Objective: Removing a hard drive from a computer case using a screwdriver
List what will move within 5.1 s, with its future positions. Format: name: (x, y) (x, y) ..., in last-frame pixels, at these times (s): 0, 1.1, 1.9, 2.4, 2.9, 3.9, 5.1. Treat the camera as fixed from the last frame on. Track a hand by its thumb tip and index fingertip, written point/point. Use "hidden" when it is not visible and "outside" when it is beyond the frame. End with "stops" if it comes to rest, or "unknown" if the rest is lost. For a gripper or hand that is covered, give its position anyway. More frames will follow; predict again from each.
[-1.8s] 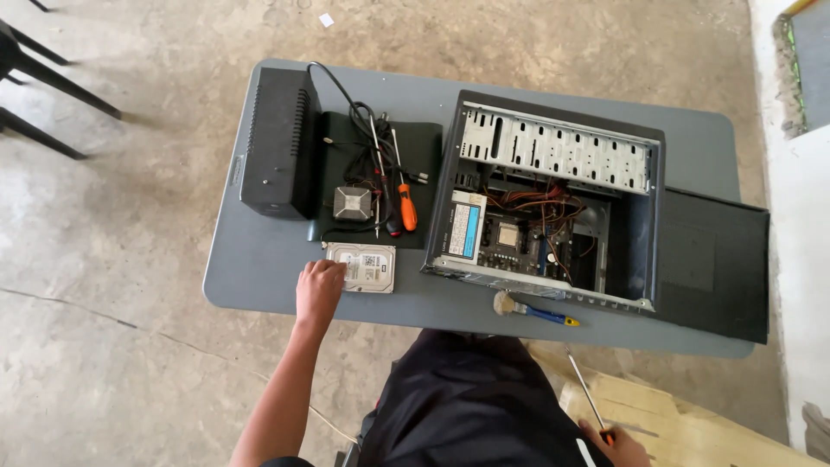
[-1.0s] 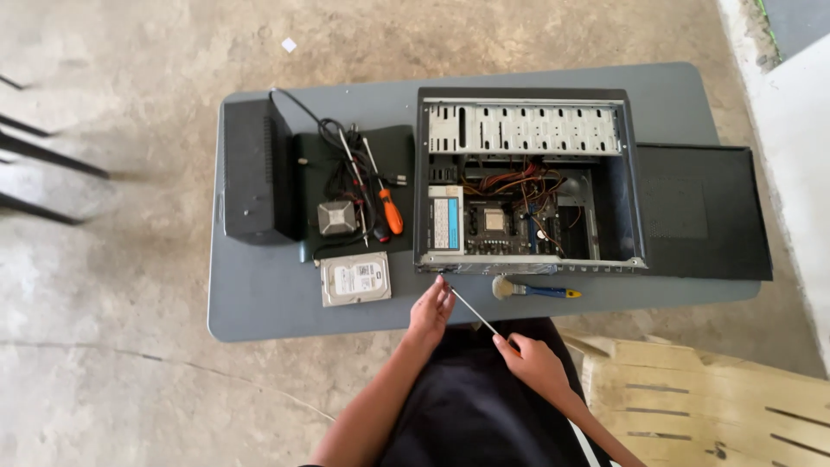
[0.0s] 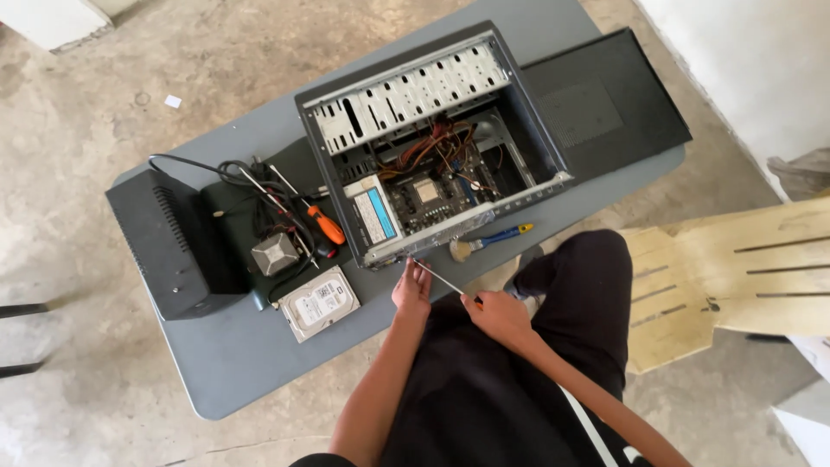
right hand: (459, 296)/(476, 308) (465, 301)/(482, 305) (454, 296)/(470, 321) (452, 299)/(468, 323) (452, 299)/(471, 312) (452, 297)/(468, 310) (454, 296)/(471, 321)

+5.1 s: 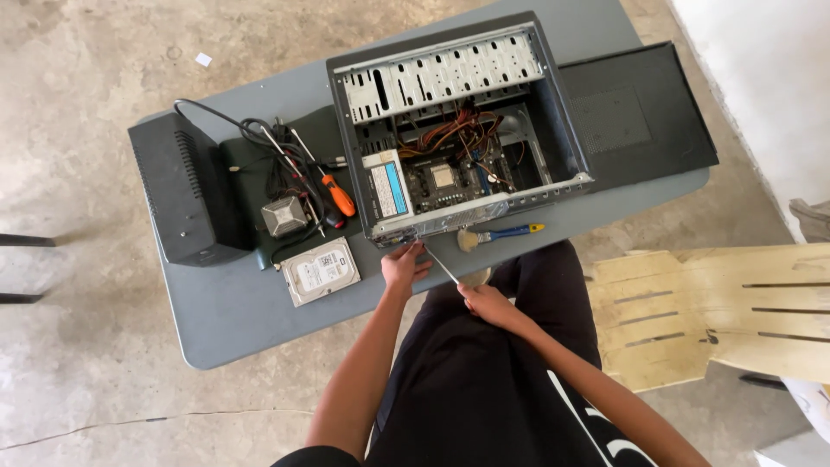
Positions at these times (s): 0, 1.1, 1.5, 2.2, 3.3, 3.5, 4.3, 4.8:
right hand: (456, 284)/(470, 312) (455, 294)/(463, 302) (459, 284)/(460, 307) (459, 291)/(462, 306) (464, 308)/(483, 303) (460, 304)/(461, 324) (473, 297)/(463, 316) (460, 300)/(459, 327)

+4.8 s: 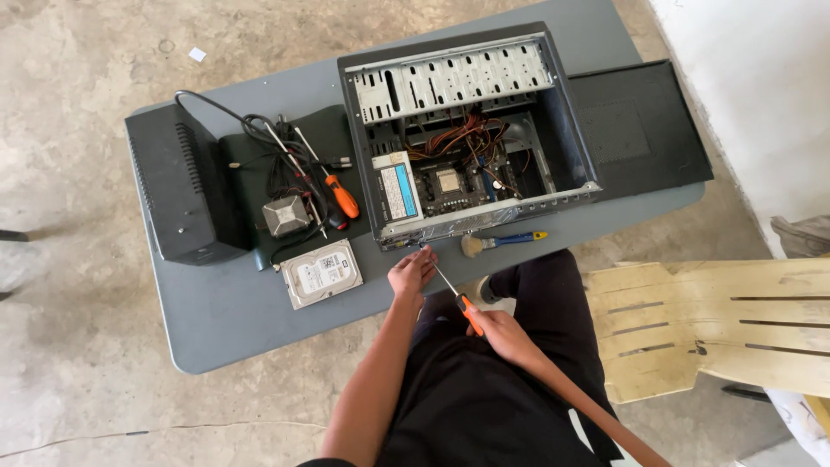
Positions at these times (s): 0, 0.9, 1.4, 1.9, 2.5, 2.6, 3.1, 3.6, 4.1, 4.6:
orange and black handled screwdriver: (456, 294) (458, 296) (458, 295) (460, 295) (451, 296) (452, 295) (454, 295) (473, 283) (494, 289) (487, 255)
left hand: (429, 246)/(426, 253) (431, 245)/(427, 254) (430, 244)/(425, 253) (427, 248)/(426, 247) (427, 242)/(423, 246) (428, 242)/(423, 247) (431, 241)/(421, 246) (413, 251)/(413, 255) (416, 172)/(392, 151) (401, 157)/(394, 140)
right hand: (467, 306)/(465, 333) (468, 312)/(469, 335) (467, 325)/(483, 321) (467, 327)/(479, 322) (446, 331)/(471, 319) (454, 328)/(475, 323) (458, 321)/(469, 323) (488, 301)/(491, 319) (523, 310)/(525, 326) (518, 288)/(507, 302)

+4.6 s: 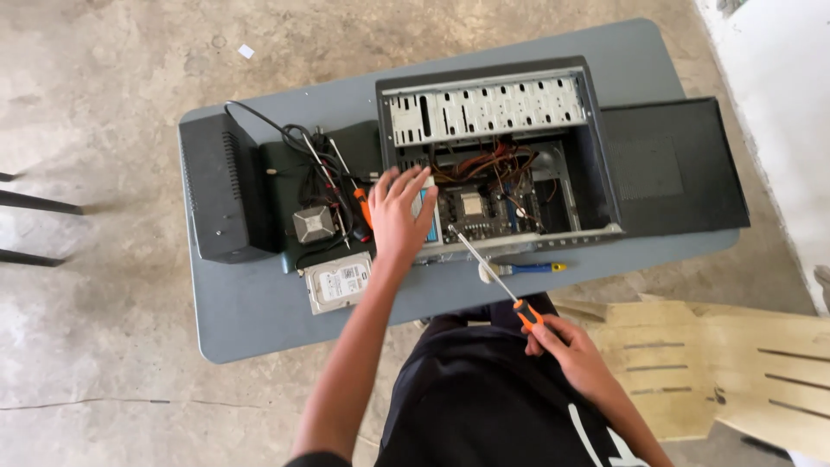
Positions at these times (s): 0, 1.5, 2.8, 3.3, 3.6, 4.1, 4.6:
orange and black handled screwdriver: (507, 291) (458, 304) (431, 278) (438, 273) stops
hard drive: (340, 283) (340, 283) (340, 283) (341, 282) (341, 282) (340, 281) (321, 288)
left hand: (433, 189)/(428, 170) (282, 297)/(274, 294) (301, 314)/(294, 316) (384, 300)/(312, 281) (387, 294)/(310, 278) (379, 295)/(315, 274) (330, 290)/(310, 283)
right hand: (535, 327)/(522, 339) (490, 323)/(495, 307) (464, 296)/(463, 277) (470, 298)/(467, 276) (470, 301)/(469, 276) stops

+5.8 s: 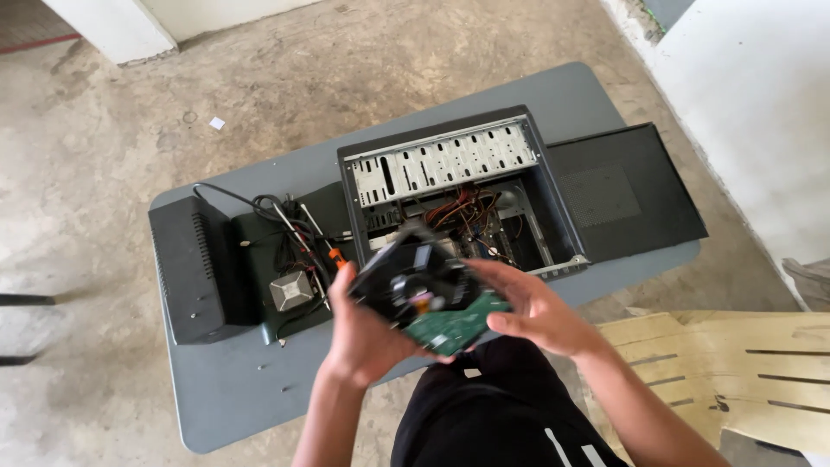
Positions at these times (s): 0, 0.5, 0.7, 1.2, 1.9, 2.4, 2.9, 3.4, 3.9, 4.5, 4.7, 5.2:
hard drive: (431, 293) (522, 243) (515, 241) (531, 228) (514, 198) (512, 222) (471, 227) (485, 236) (469, 250) (493, 238) stops
left hand: (350, 258)/(434, 259) (486, 192)/(518, 197) (486, 187)/(518, 202) (498, 200)/(481, 215) (510, 227)/(492, 214) (479, 199)/(496, 217) (444, 205)/(463, 218) (460, 232)/(474, 203) (409, 206)/(455, 210) (475, 194)/(451, 156) (477, 195)/(453, 158) (496, 197)/(465, 189)
right hand: (489, 325)/(458, 272) (522, 271)/(536, 252) (509, 279)/(532, 247) (560, 231)/(549, 250) (570, 223)/(577, 213) (525, 255)/(533, 253) (515, 262)/(543, 233) (524, 234)/(506, 251) (486, 282)/(499, 258) (531, 255)/(516, 260) (531, 258)/(512, 256) (492, 296)/(510, 235)

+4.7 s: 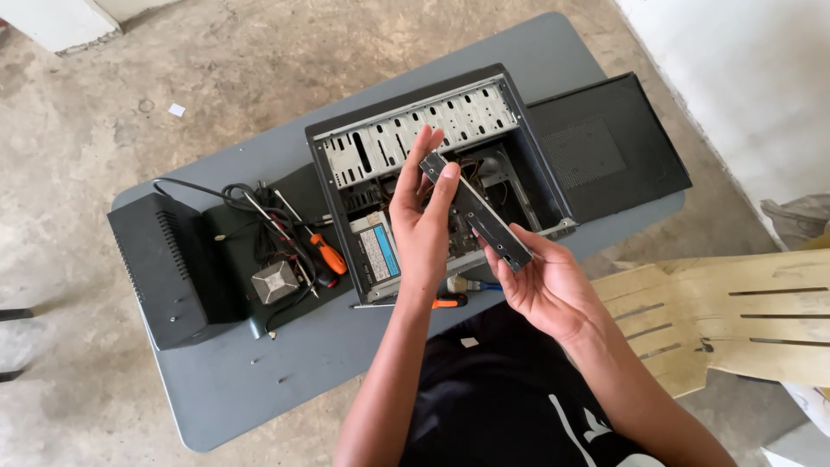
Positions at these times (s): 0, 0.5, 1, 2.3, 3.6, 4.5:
hard drive: (475, 211) (469, 209) (505, 178) (498, 153) (495, 157) (496, 169)
left hand: (453, 169)/(423, 130) (474, 168)/(441, 161) (373, 178)/(329, 150) (374, 180)/(331, 164) stops
right hand: (515, 228)/(496, 229) (478, 272)/(492, 206) (512, 202)/(523, 212) (491, 157)/(501, 173) (482, 168)/(490, 171) (484, 198)/(496, 200)

